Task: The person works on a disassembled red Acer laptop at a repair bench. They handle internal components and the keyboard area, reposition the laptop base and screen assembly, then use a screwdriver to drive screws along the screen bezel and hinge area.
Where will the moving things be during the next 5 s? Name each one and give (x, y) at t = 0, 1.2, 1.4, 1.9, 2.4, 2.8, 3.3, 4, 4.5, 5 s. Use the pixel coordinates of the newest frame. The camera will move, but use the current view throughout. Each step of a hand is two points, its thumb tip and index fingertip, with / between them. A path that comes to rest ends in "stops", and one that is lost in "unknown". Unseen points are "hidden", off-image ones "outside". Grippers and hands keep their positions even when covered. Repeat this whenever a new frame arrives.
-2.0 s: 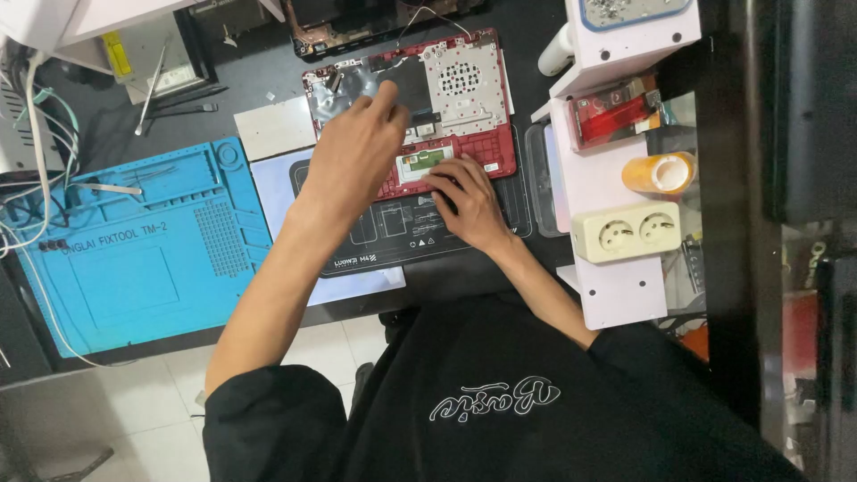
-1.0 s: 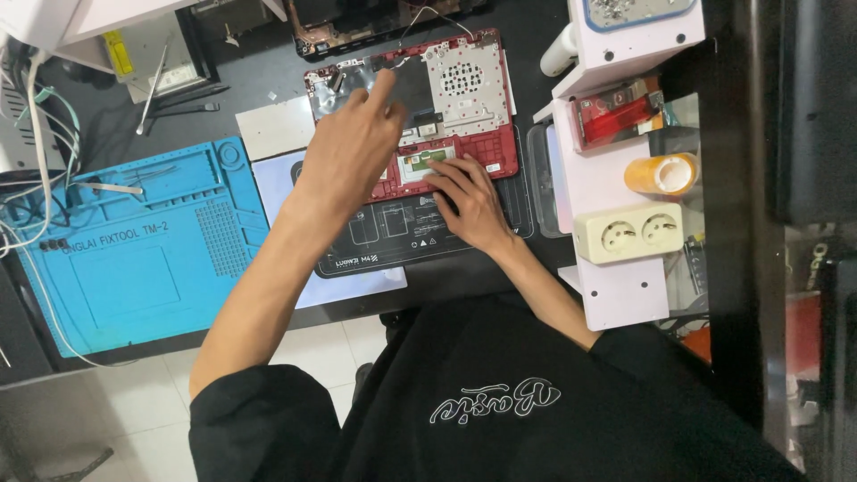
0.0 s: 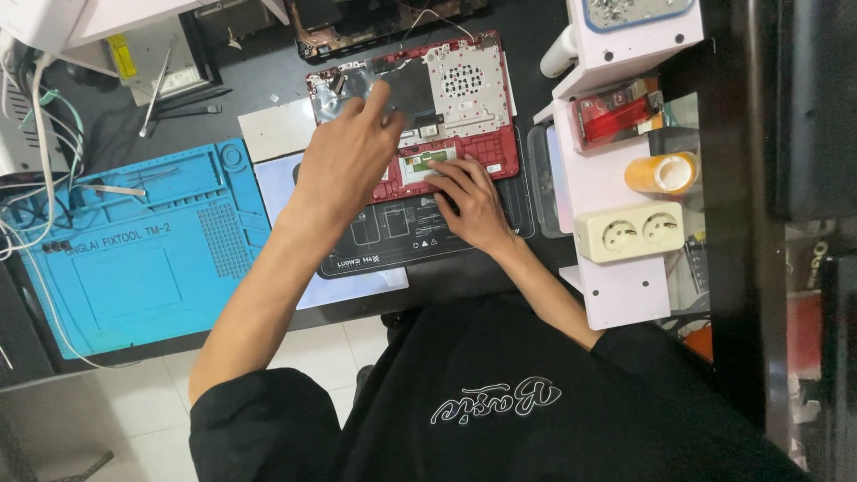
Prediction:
black-handled screwdriver: hidden (374, 146) (372, 154) (356, 152) (370, 194) (373, 202) (385, 207) (288, 201) (294, 203) (293, 209)
left hand: (372, 144)/(381, 124) (360, 143)/(351, 135) (347, 155)/(359, 129) (353, 158)/(344, 144) (360, 194)/(354, 193) (354, 206)/(347, 204) (374, 214)/(367, 211) (287, 215)/(287, 219) (296, 218)/(293, 223) (419, 210)/(402, 188)
right hand: (438, 196)/(429, 178) (437, 198)/(430, 179) (438, 197)/(430, 180) (437, 198)/(430, 180) (439, 192)/(434, 179) (450, 185)/(444, 179) (430, 201)/(420, 197) (439, 207)/(439, 173) (443, 201)/(437, 176) (444, 199)/(440, 182)

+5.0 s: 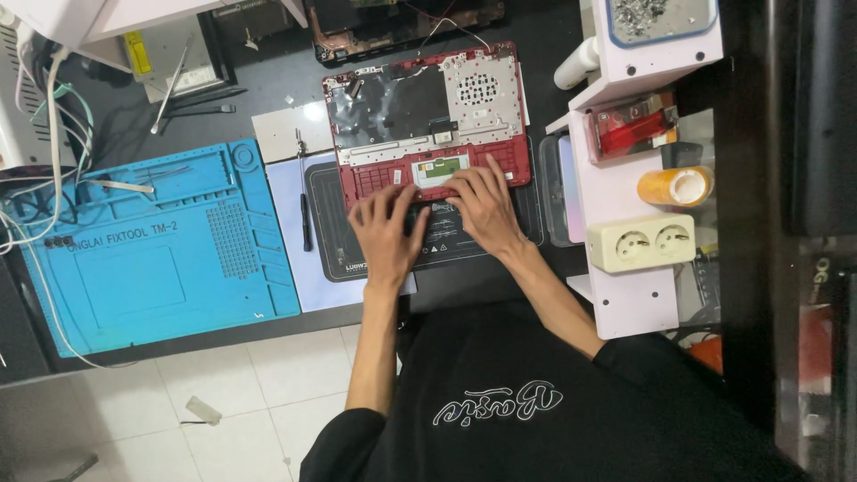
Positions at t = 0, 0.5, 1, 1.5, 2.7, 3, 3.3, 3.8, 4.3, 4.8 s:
left hand: (427, 210)/(411, 188) (431, 203)/(426, 186) (430, 202)/(423, 186) (427, 203)/(421, 181) (406, 210)/(396, 187) (411, 209)/(400, 176) (409, 204)/(403, 174) (416, 200)/(409, 167) (408, 206)/(397, 171) (390, 212)/(346, 172)
right hand: (450, 200)/(447, 183) (451, 203)/(449, 181) (462, 197)/(459, 181) (469, 202)/(462, 179) (472, 202)/(472, 169) (455, 231)/(450, 217) (456, 233)/(447, 214) (456, 230)/(449, 208) (503, 181)/(545, 140) (510, 175)/(543, 140)

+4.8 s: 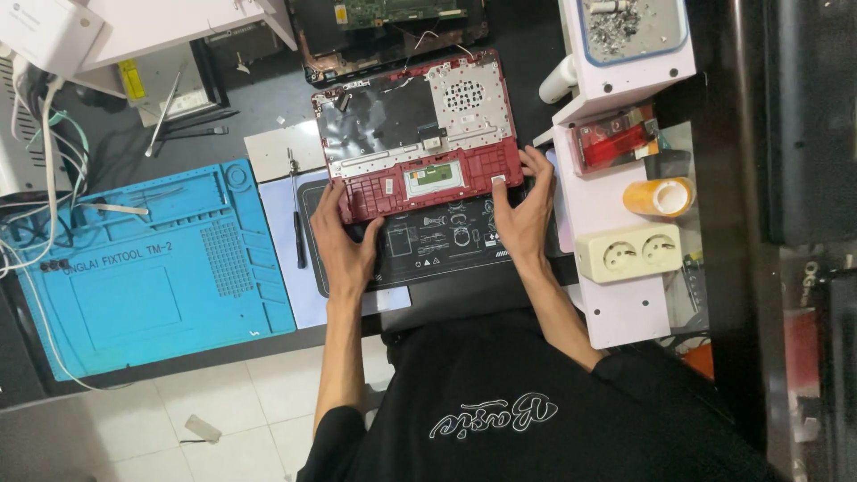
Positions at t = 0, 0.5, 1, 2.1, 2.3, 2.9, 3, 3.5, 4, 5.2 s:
silver touchpad with green circuit board: (433, 178) (434, 172) (434, 172) (430, 228) (430, 202) (416, 191) (416, 189) (407, 177) (371, 10) outside
left hand: (382, 221)/(338, 183) (370, 211)/(352, 183) (370, 206)/(350, 179) (372, 211)/(355, 183) (369, 213)/(354, 186) (382, 204)/(380, 188) (385, 201)/(385, 188) (376, 193)/(378, 184) (340, 27)/(341, 23) (415, 206)/(413, 185)
right hand: (499, 182)/(530, 148) (506, 186)/(537, 154) (461, 205)/(471, 174) (442, 253)/(450, 225) (442, 228)/(451, 199) (429, 215)/(432, 184) (430, 214)/(433, 181) (439, 199)/(451, 161) (430, 206)/(423, 186) (434, 196)/(427, 178)

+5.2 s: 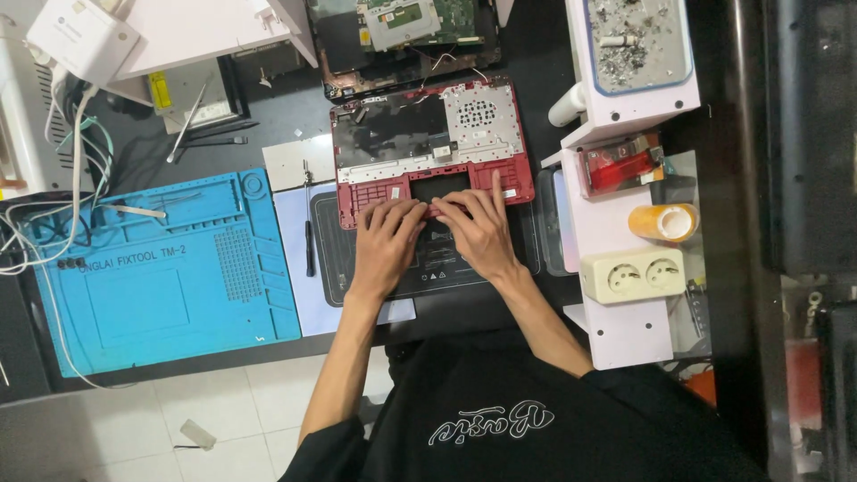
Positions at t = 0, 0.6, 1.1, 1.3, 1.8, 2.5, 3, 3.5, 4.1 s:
left hand: (424, 227)/(423, 206) (416, 225)/(421, 203) (417, 221)/(423, 203) (419, 222)/(424, 205) (421, 223)/(423, 206) (394, 212)/(392, 206) (333, 134)/(335, 109) (337, 132)/(334, 116) (326, 129)/(330, 110)
right hand: (442, 217)/(436, 200) (434, 225)/(431, 197) (431, 215)/(428, 181) (429, 220)/(428, 184) (444, 231)/(440, 221) (384, 176)/(378, 152) (367, 188)/(358, 147) (360, 189)/(349, 142) (357, 188)/(348, 140)

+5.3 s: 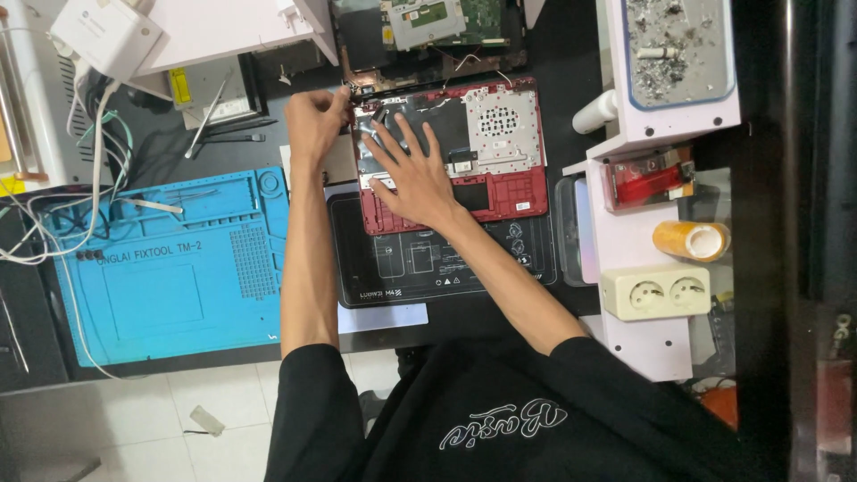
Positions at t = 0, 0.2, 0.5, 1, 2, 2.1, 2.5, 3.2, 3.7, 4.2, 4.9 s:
left hand: (347, 86)/(346, 107) (352, 82)/(344, 94) (438, 78)/(429, 80) (520, 91)/(519, 79) (521, 71)/(518, 67) (520, 68)/(519, 62) (513, 66)/(512, 42) (421, 145)/(409, 122) (374, 187)/(352, 169) (369, 187)/(348, 170) (360, 188)/(349, 173)
right hand: (371, 182)/(366, 134) (385, 180)/(375, 141) (490, 143)/(483, 125) (495, 149)/(505, 126) (496, 149)/(507, 113) (495, 151)/(506, 111) (496, 152)/(507, 109) (502, 147)/(518, 108) (512, 141)/(540, 105) (515, 139)/(541, 112) (516, 127)/(544, 98)

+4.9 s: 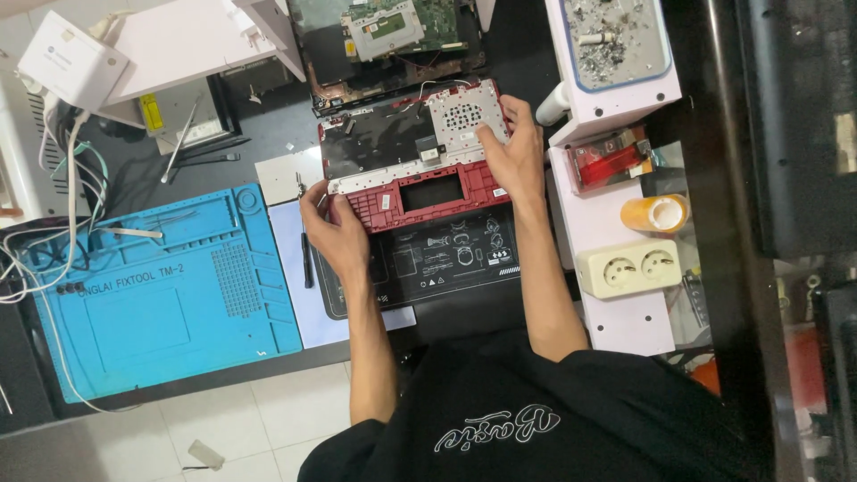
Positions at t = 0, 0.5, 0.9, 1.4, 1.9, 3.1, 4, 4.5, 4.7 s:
red laptop keyboard case: (416, 157) (414, 155) (416, 143) (418, 122) (413, 79) (413, 158) (430, 131) (417, 135) (417, 137)
left hand: (336, 199)/(324, 185) (330, 200)/(312, 183) (328, 197)/(316, 177) (364, 167)/(356, 141) (347, 93)/(347, 85) (369, 214)/(380, 188) (383, 200)/(391, 187) (404, 230)/(377, 191) (303, 205)/(275, 179)
right hand: (481, 127)/(504, 97) (484, 132)/(515, 93) (501, 123)/(513, 93) (555, 131)/(529, 80) (423, 171)/(424, 142) (418, 177)/(427, 161) (524, 130)/(477, 104) stops

